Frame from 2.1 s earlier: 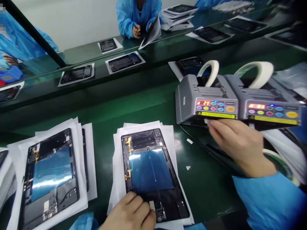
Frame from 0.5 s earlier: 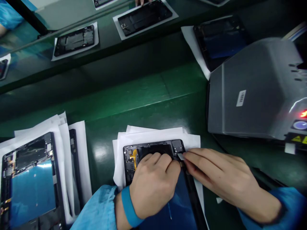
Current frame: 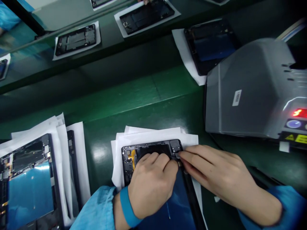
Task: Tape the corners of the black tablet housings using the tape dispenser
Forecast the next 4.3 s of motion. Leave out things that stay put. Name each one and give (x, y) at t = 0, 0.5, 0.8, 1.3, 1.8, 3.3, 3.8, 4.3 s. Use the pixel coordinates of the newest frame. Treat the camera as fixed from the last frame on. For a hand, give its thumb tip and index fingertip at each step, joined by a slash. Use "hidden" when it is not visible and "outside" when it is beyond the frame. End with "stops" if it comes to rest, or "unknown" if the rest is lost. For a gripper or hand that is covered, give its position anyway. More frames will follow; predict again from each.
small piece of white tape: hidden hidden hidden hidden hidden outside (141, 191) (120, 159)
left hand: (174, 167)/(173, 172) (173, 164)/(175, 168) (174, 165)/(177, 168) (175, 165)/(176, 167) (174, 163)/(174, 165) (133, 187)/(135, 180) (134, 178)/(133, 164) (132, 178)/(132, 161)
right hand: (186, 158)/(181, 156) (188, 164)/(177, 156) (189, 167)/(178, 157) (191, 170)/(179, 160) (188, 170)/(178, 162) outside (160, 181)/(155, 179) (136, 156)/(132, 156)

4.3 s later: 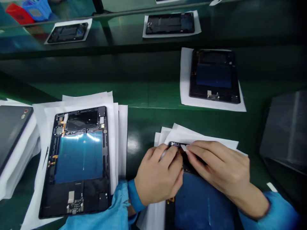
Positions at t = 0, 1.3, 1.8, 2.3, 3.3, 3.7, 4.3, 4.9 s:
black tablet housing stack with white sheets: (204, 197) (211, 215) outside (44, 168) (54, 155) stops
black tablet housing on white sheet: (214, 75) (214, 75) (214, 75) (214, 75) hidden hidden (200, 203) (200, 203)
small piece of white tape: (184, 148) (192, 162) hidden hidden hidden hidden hidden hidden
small piece of white tape: hidden hidden hidden hidden hidden hidden outside (252, 171)
left hand: (182, 170)/(182, 155) outside/(166, 191) unknown

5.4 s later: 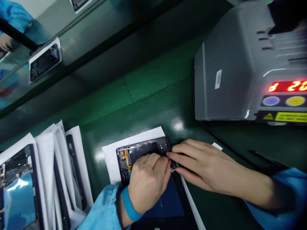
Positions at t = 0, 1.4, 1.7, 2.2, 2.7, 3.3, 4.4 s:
small piece of white tape: (173, 169) (154, 158) (155, 157) (155, 157) (160, 160) (161, 159) (159, 166)
left hand: (168, 162)/(169, 164) (157, 179)/(162, 159) (158, 180)/(163, 159) (158, 179)/(162, 159) (161, 165)/(161, 164) (160, 161)/(161, 163) (130, 185)/(127, 170)
right hand: (178, 165)/(168, 157) (168, 157)/(164, 153) (167, 156)/(165, 153) (167, 156)/(166, 153) (168, 161)/(166, 157) (171, 167)/(165, 159) unknown

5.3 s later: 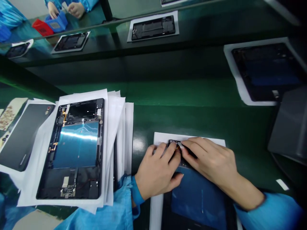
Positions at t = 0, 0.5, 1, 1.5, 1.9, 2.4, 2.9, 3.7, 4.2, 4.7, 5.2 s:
black tablet housing on white sheet: (269, 72) (269, 72) (269, 72) (262, 57) (289, 141) (231, 176) (201, 194) stops
small piece of white tape: hidden hidden hidden hidden hidden outside (289, 188) (237, 177) (232, 180) (239, 166) (232, 162)
left hand: (182, 173)/(179, 150) (181, 172)/(178, 153) outside (258, 101)/(258, 90) (257, 186)/(241, 176) unknown
right hand: (184, 145)/(184, 144) (183, 148)/(180, 147) (194, 179)/(190, 169) (287, 194)/(268, 183) outside outside outside/(303, 193) (244, 179)/(229, 163) (238, 182)/(227, 168) (247, 169)/(242, 161) (240, 165)/(237, 162)

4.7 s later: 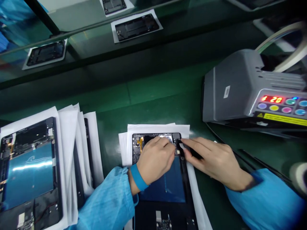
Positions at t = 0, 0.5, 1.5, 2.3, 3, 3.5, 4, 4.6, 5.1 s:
small piece of white tape: hidden hidden hidden hidden outside outside (211, 163) (136, 140) (134, 140)
left hand: (173, 151)/(172, 155) (173, 149)/(172, 155) (173, 149)/(172, 155) (173, 147)/(172, 153) (173, 144)/(171, 148) (184, 156)/(181, 160) (143, 163)/(141, 152) (144, 163)/(142, 143) (144, 162)/(141, 146)
right hand: (186, 146)/(182, 141) (182, 145)/(181, 143) (182, 144)/(181, 145) (181, 148)/(178, 147) (286, 166)/(299, 158) outside (205, 167)/(198, 164) (144, 140)/(142, 137) (140, 140)/(141, 138)

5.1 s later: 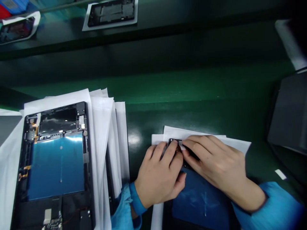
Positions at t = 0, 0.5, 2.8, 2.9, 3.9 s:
black tablet housing on white sheet: outside outside outside outside (275, 31)
left hand: (185, 173)/(181, 151) (184, 175)/(180, 153) (217, 156)/(208, 143) (230, 147)/(224, 139) (267, 80)/(268, 69)
right hand: (185, 146)/(185, 143) (193, 154)/(180, 144) outside outside outside

